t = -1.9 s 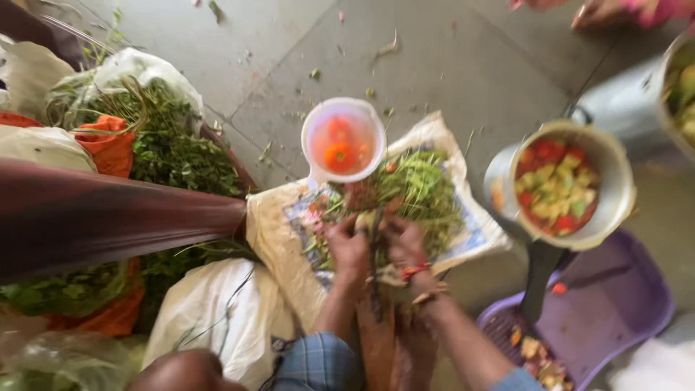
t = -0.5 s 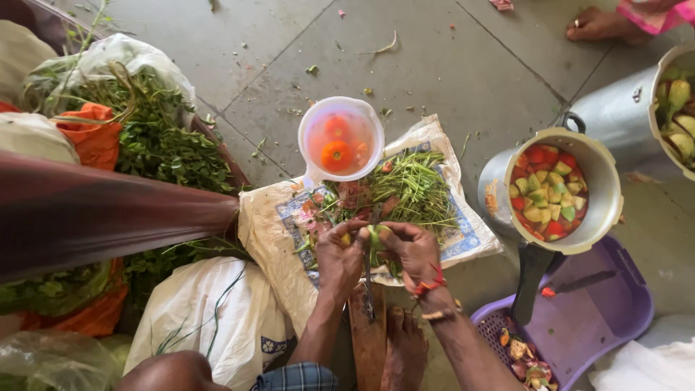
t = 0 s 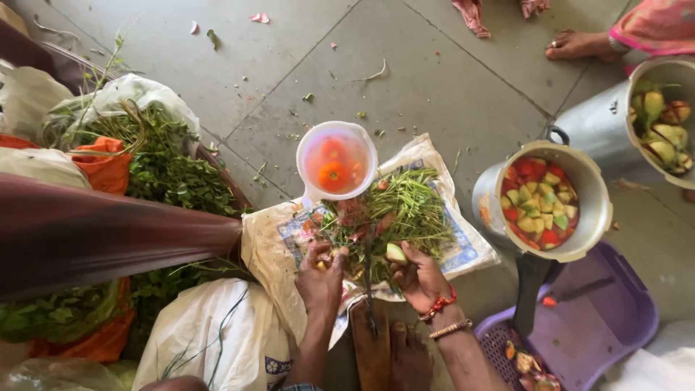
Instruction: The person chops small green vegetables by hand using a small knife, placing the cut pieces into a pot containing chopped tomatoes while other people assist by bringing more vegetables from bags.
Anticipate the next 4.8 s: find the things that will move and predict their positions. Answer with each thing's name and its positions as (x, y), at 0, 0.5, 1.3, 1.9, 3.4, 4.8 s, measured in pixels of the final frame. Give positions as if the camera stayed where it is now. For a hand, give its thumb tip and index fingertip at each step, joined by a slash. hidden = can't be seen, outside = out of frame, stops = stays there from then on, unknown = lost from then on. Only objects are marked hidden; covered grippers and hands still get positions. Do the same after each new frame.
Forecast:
cut green eggplant pieces: (395, 254) (368, 259) (358, 248) (373, 266) (385, 291) (395, 277)
left hand: (347, 250)/(338, 247) (369, 259)/(367, 248) (358, 242)/(358, 240) (371, 263)/(373, 247) (377, 302)/(389, 281) (403, 288)/(396, 267)
right hand: (405, 242)/(395, 242) (381, 266)/(386, 250) (375, 245)/(369, 238) (383, 270)/(380, 254) (406, 299)/(407, 263) (416, 263)/(396, 264)

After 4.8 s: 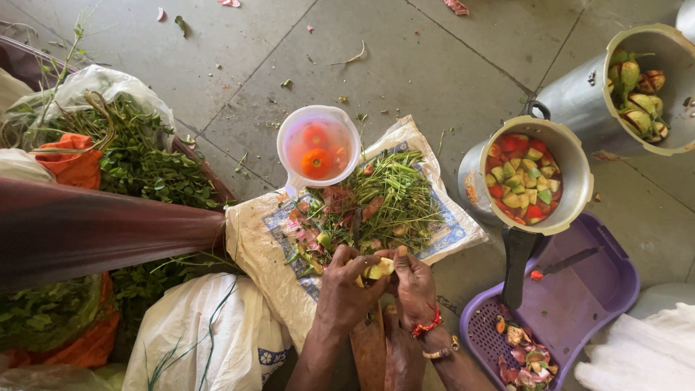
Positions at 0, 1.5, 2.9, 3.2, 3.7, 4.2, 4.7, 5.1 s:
cut green eggplant pieces: (378, 269) (367, 266) (383, 270) (376, 269) (363, 245) (352, 238) (370, 265) (361, 248)
left hand: (386, 280)/(377, 259) (375, 279)/(370, 251) (391, 289)/(374, 245) (383, 281)/(367, 250) (356, 249)/(352, 242) (342, 241)/(343, 242) (371, 274)/(359, 252) (359, 253)/(355, 241)
right hand: (399, 253)/(379, 256) (400, 253)/(372, 250) (411, 288)/(410, 256) (383, 288)/(383, 260) (370, 245)/(364, 231) (359, 232)/(358, 230) (381, 265)/(373, 253) (367, 258)/(366, 239)

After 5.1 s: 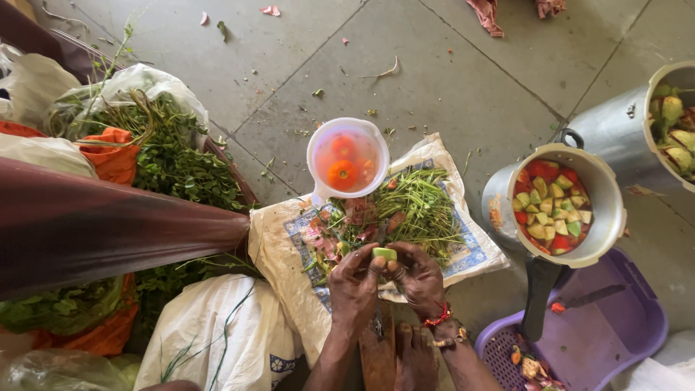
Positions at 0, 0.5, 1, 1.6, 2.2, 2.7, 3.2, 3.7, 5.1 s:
cut green eggplant pieces: (384, 255) (380, 237) (383, 264) (539, 230) hidden hidden hidden hidden hidden
white woven sack with blue print: (220, 333) (220, 333) (220, 333) (220, 333) outside outside outside outside outside
left hand: (382, 260)/(378, 247) (374, 238)/(376, 231) (364, 261)/(371, 253) (395, 291)/(399, 269) outside outside outside outside outside
right hand: (389, 266)/(389, 247) (385, 245)/(383, 235) (412, 259)/(398, 254) (543, 231)/(542, 219) (430, 337)/(410, 305) outside outside outside outside

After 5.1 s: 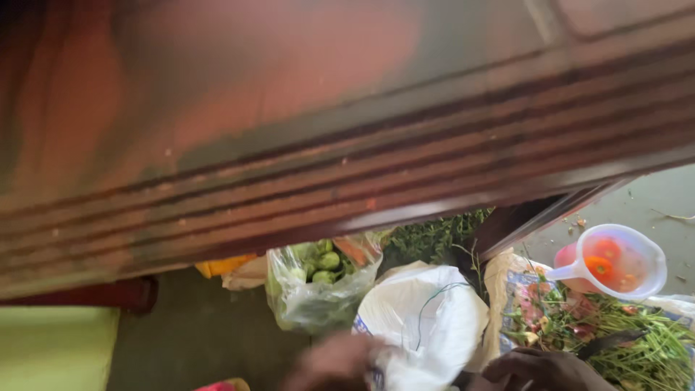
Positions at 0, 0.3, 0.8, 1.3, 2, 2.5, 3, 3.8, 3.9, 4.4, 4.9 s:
small green eggplant: hidden hidden hidden hidden (293, 264) (293, 264) (297, 269) (672, 382) (655, 375) (660, 351) (653, 350)
white woven sack with blue print: (421, 324) (424, 295) stops
clear plastic bag of green eggplants: (320, 280) (321, 270) (314, 285) (305, 277) (314, 275) (312, 273) (311, 276) (315, 247) stops
left hand: (370, 296)/(379, 287) (323, 251)/(329, 245) (345, 332)/(347, 317) (290, 306)/(272, 300) (275, 276)/(271, 263) (279, 257)/(275, 241) (300, 284)/(297, 251) (644, 369)/(641, 350) (633, 362)/(628, 345) (643, 339)/(638, 328) (638, 332)/(636, 325)
right hand: (509, 390)/(491, 369) (507, 379)/(482, 355) (500, 355)/(459, 327) (366, 309)/(357, 301) (338, 322)/(333, 313) (343, 320)/(336, 313) (349, 311)/(335, 298) outside/(673, 356) (657, 386)/(668, 355) (681, 357)/(679, 339) (660, 352)/(658, 343)

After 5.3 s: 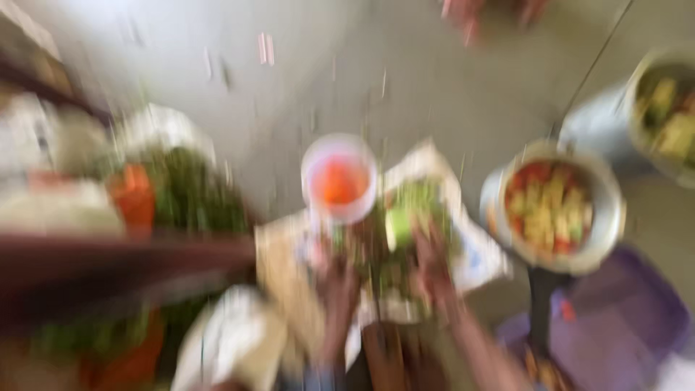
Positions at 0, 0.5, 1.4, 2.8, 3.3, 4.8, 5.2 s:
small green eggplant: (399, 228) (379, 275) (372, 264) (415, 277) (412, 292) (367, 264) (368, 255)
green eggplant half: hidden hidden hidden (348, 297) (352, 317) (323, 318) (323, 318)
left hand: (341, 250)/(343, 250) (372, 291)/(364, 265) (366, 261)/(360, 253) (327, 281)/(347, 276) (349, 299)/(343, 302) (365, 269)/(358, 255) (364, 254)/(365, 248)
right hand: (417, 229)/(409, 223) (387, 290)/(396, 262) (383, 266)/(385, 250) (437, 273)/(408, 265) (434, 288)/(409, 278) (377, 274)/(375, 249) (381, 256)/(379, 242)

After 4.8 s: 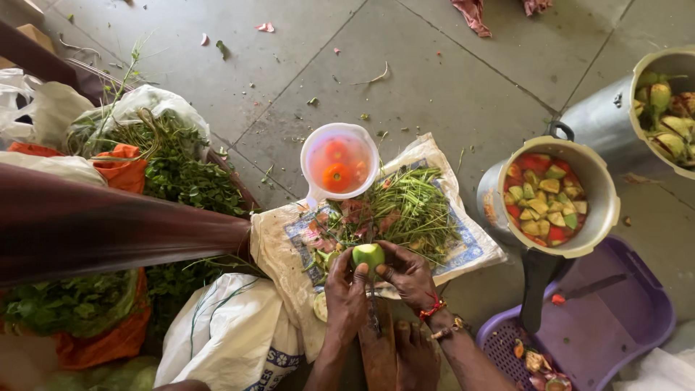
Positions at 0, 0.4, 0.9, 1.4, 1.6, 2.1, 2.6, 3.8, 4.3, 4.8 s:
small green eggplant: (368, 258) (369, 249) (366, 250) (369, 282) (363, 276) (362, 271) (370, 265) (363, 249) (356, 254) (390, 253)
left hand: (368, 263)/(360, 249) (366, 247)/(366, 242) (350, 244)/(343, 237) (380, 300)/(368, 274) (373, 293)/(360, 271) (370, 280)/(355, 264) (383, 263)/(363, 258) (377, 254)/(355, 244) (373, 269)/(355, 246) (362, 266)/(349, 253)
right hand: (379, 269)/(376, 243) (382, 251)/(379, 236) (378, 242)/(380, 226) (387, 275)/(382, 250) (376, 275)/(382, 247) (372, 269)/(381, 242) (380, 243)/(372, 242) (365, 234)/(357, 230) (367, 229)/(361, 213) (417, 230)/(381, 227)

